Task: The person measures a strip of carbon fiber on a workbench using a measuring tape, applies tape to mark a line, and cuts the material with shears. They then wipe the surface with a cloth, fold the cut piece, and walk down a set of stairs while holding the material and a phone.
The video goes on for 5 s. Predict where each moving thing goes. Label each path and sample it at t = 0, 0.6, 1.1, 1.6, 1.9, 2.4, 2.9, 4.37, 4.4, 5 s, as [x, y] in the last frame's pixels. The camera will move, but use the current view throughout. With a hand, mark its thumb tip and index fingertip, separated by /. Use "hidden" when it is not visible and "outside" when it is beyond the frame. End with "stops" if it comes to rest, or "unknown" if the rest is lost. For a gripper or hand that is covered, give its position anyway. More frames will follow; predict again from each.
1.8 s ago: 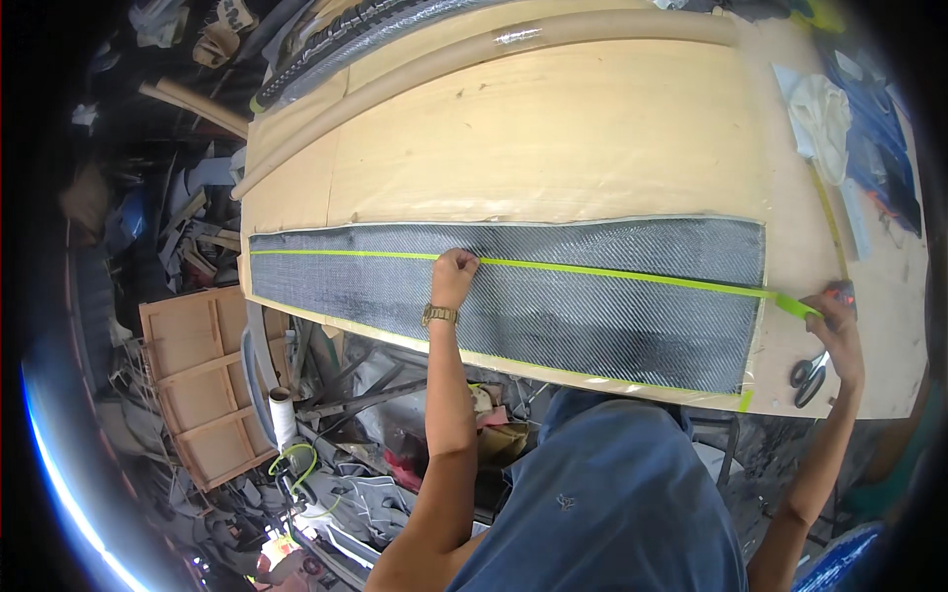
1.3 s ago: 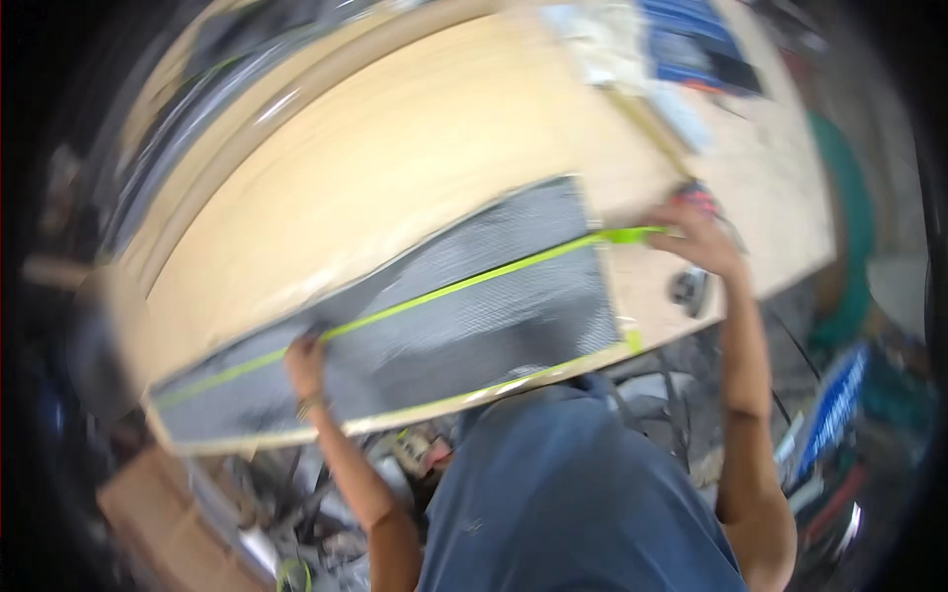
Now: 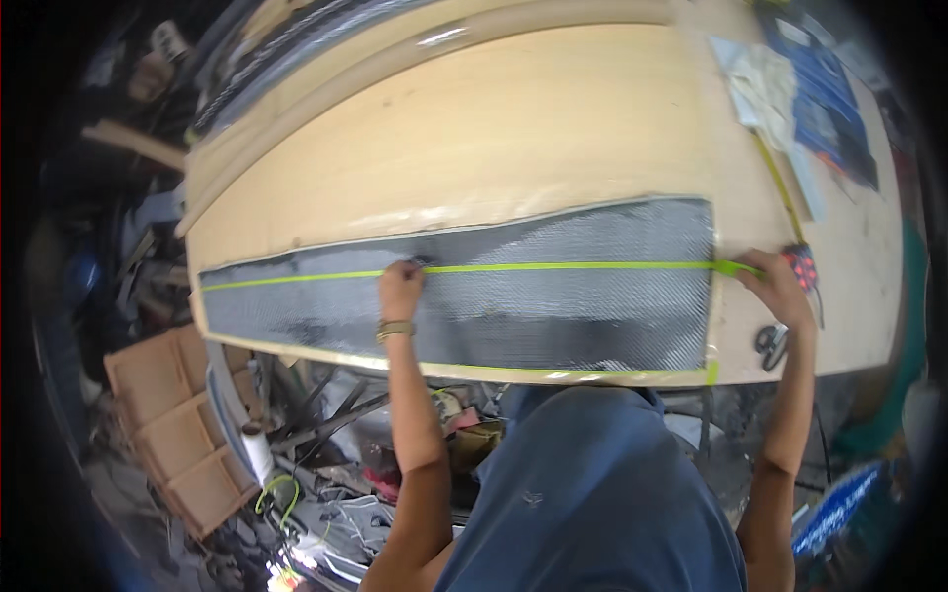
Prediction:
left hand: [420, 270]/[414, 271] [409, 268]/[405, 269] [413, 271]/[404, 272] [424, 273]/[409, 285] [415, 275]/[407, 288] [411, 273]/[400, 287] [411, 273]/[400, 275] [669, 380]/[690, 346] [668, 382]/[690, 349] [682, 376]/[686, 370]

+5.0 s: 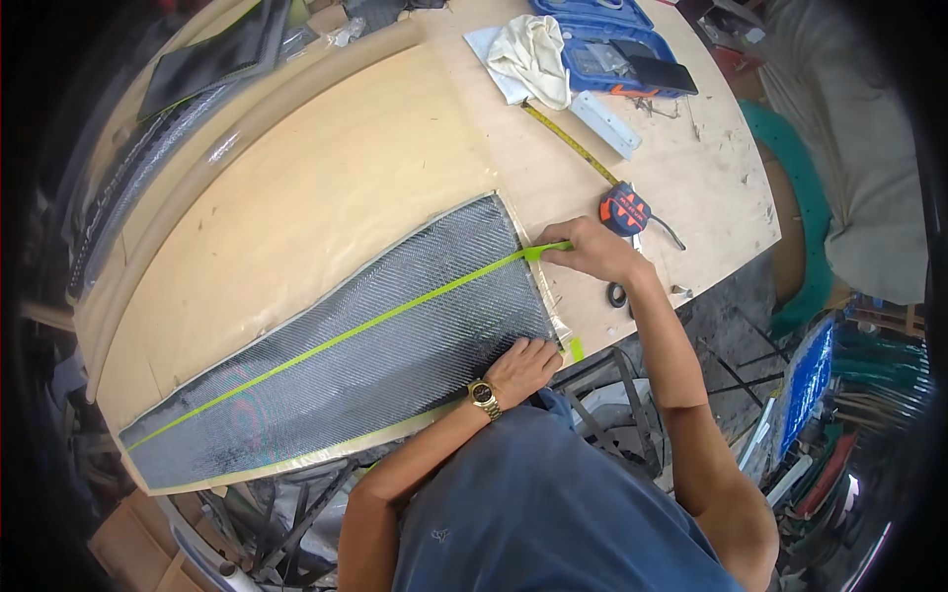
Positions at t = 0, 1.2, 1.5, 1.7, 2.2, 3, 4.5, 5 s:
left hand: [546, 368]/[548, 360] [549, 396]/[547, 391] [541, 354]/[536, 329] [525, 332]/[519, 299] [425, 418]/[432, 417] [418, 422]/[422, 423] [530, 305]/[523, 281] [528, 293]/[532, 264]

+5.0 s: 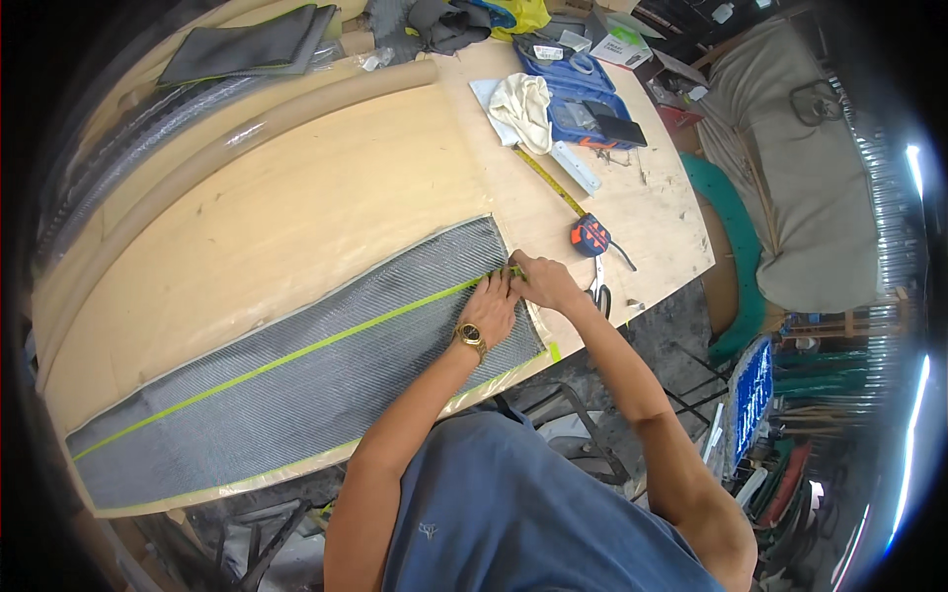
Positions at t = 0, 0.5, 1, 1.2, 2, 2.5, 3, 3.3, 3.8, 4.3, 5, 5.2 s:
green masking tape roll: [524, 274] [559, 282] [543, 266] [540, 262] [632, 238] [647, 255] stops
black-handled shears: [598, 289] [598, 289] [598, 289] [598, 289] [598, 289] [598, 289] [595, 300] [631, 316] [650, 326] [632, 267] [618, 265] [619, 278]
left hand: [510, 306]/[513, 280] [511, 315]/[513, 283] [508, 315]/[515, 290] [508, 314]/[511, 292] [513, 319]/[504, 298] [510, 321]/[492, 284] [284, 373]/[248, 380] [293, 340]/[253, 344] [472, 291]/[445, 266] [513, 354]/[500, 357] [523, 367]/[531, 366] [518, 360]/[529, 364]
right hand: [515, 277]/[519, 261] [516, 266]/[519, 264] [514, 273]/[517, 270] [513, 280]/[516, 273] [632, 242]/[645, 218] [605, 261]/[605, 254] [586, 271]/[596, 267] [617, 301]/[616, 305] [635, 328]/[626, 332] [635, 285]/[597, 289] [623, 281]/[607, 279] [625, 291]/[615, 290]

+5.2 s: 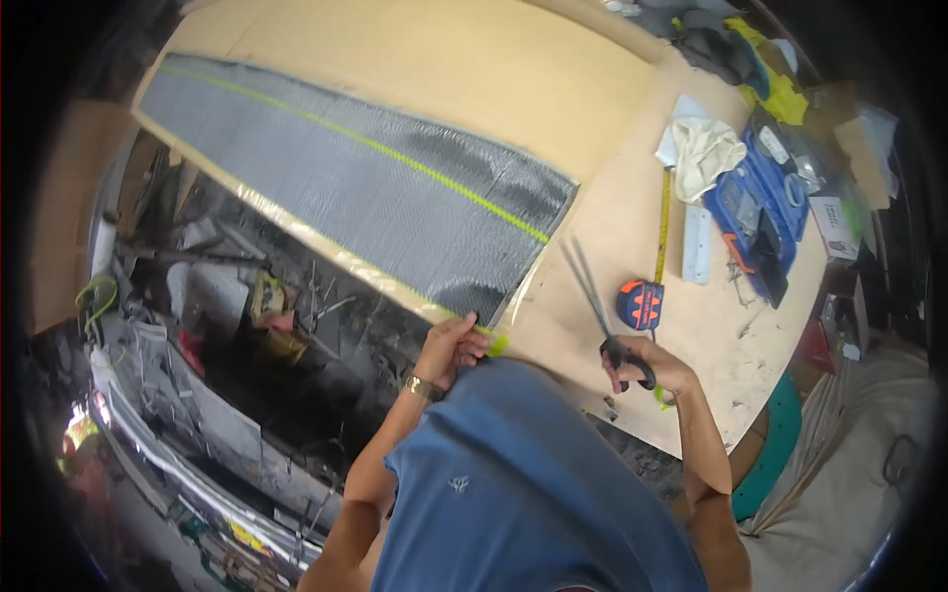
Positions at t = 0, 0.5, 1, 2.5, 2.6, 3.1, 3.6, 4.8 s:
black-handled shears: [610, 340] [612, 297] [597, 271] [583, 256] [580, 249] [541, 233] [521, 217] [491, 194]
carbon fiber fabric strip: [358, 173] [358, 173] [361, 174] [359, 171] [359, 168] [349, 165] [341, 162] [330, 155]
left hand: [471, 315]/[476, 331] [447, 311]/[452, 331] [556, 271]/[533, 268] [535, 264]/[527, 267] [535, 266]/[527, 267] [540, 272]/[534, 272] [542, 274]/[535, 271] [545, 280]/[537, 278]
right hand: [613, 375]/[608, 367] [622, 313]/[615, 340] [591, 301]/[611, 308] [586, 279]/[614, 296] [589, 275]/[620, 293] [538, 257]/[565, 268] [522, 239]/[547, 251] [488, 213]/[510, 229]

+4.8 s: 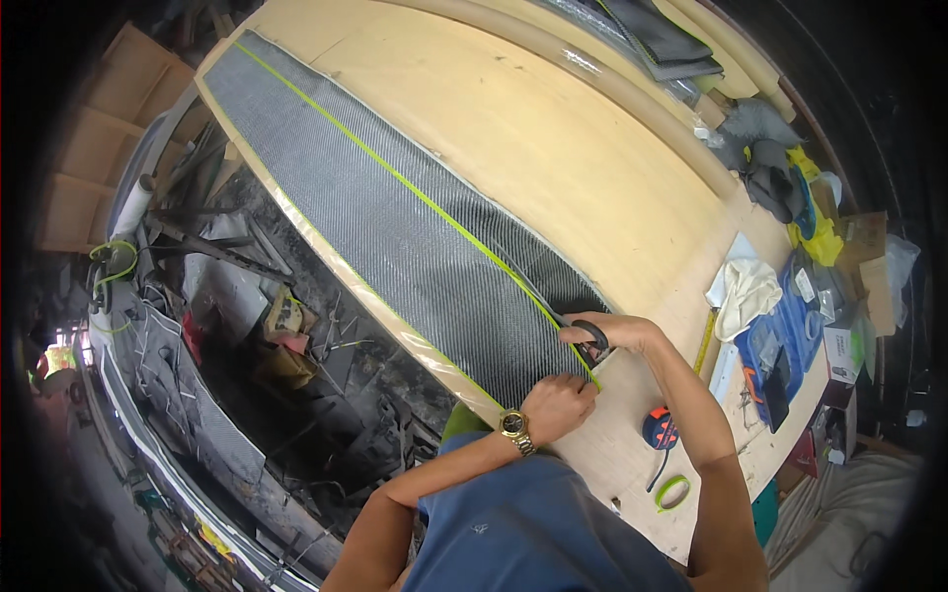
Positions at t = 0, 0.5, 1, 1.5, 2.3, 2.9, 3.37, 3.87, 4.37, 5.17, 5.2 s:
black-handled shears: [572, 326] [567, 323] [552, 305] [542, 287] [525, 267] [507, 250] [502, 240] [491, 230] [475, 220] [461, 209] [462, 208]
carbon fiber fabric strip: [403, 219] [401, 218] [399, 211] [392, 205] [385, 200] [382, 193] [378, 187] stops
left hand: [590, 399]/[584, 396] [587, 399]/[581, 397] [589, 402]/[583, 400] [589, 407]/[585, 402] [583, 422]/[579, 416] [579, 433]/[579, 425] [581, 440]/[582, 431] [583, 441]/[582, 430] stops
right hand: [560, 336]/[568, 347] [553, 330]/[569, 342] [536, 308]/[558, 326] [528, 289]/[549, 310] [512, 267]/[537, 294] [490, 253]/[517, 273] [480, 245]/[509, 263] [470, 234]/[497, 251] [454, 226]/[482, 242] [437, 213]/[469, 226] [438, 213]/[470, 227]

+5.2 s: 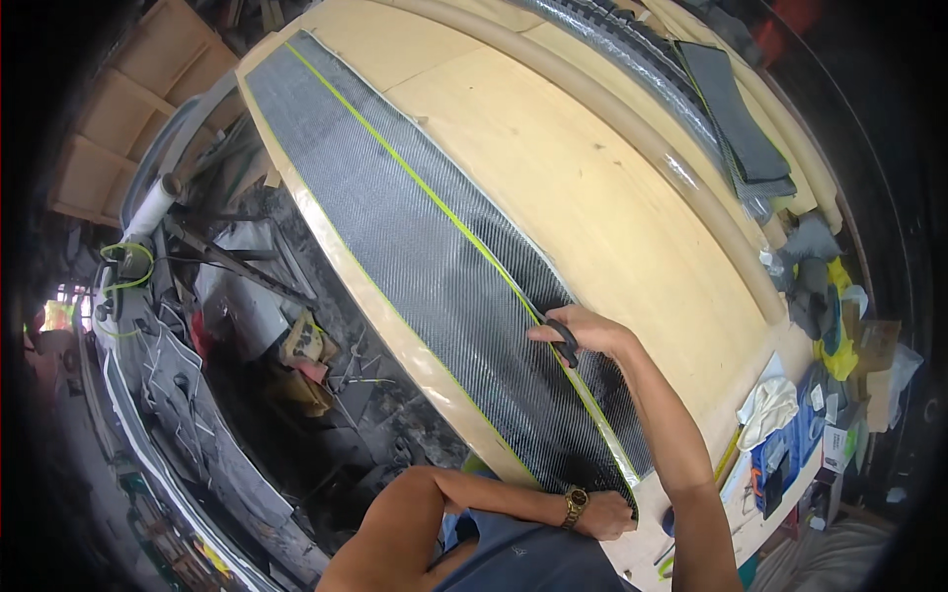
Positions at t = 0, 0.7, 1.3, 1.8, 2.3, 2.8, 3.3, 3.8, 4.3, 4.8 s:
black-handled shears: [552, 327] [591, 340] [664, 426] [582, 346] [542, 314] [521, 306] [512, 293] [498, 281] [490, 269] [479, 250]
carbon fiber fabric strip: [440, 255] [458, 268] [449, 271] [441, 245] [430, 240] [427, 237] [424, 233] [428, 233] stops
left hand: [619, 535]/[618, 524] [626, 531]/[620, 517] [542, 348]/[559, 326] [538, 360]/[543, 356] [524, 374]/[532, 370] [518, 381]/[524, 373] [517, 382]/[523, 376] [518, 385]/[525, 380] stops
right hand: [530, 332]/[555, 345] [580, 361]/[605, 370] [655, 457]/[656, 442] [585, 367]/[602, 386] [542, 329]/[561, 350] [504, 312]/[524, 329] [490, 296]/[516, 317] [472, 281]/[499, 298] [461, 267]/[489, 284] [453, 249]/[485, 266]

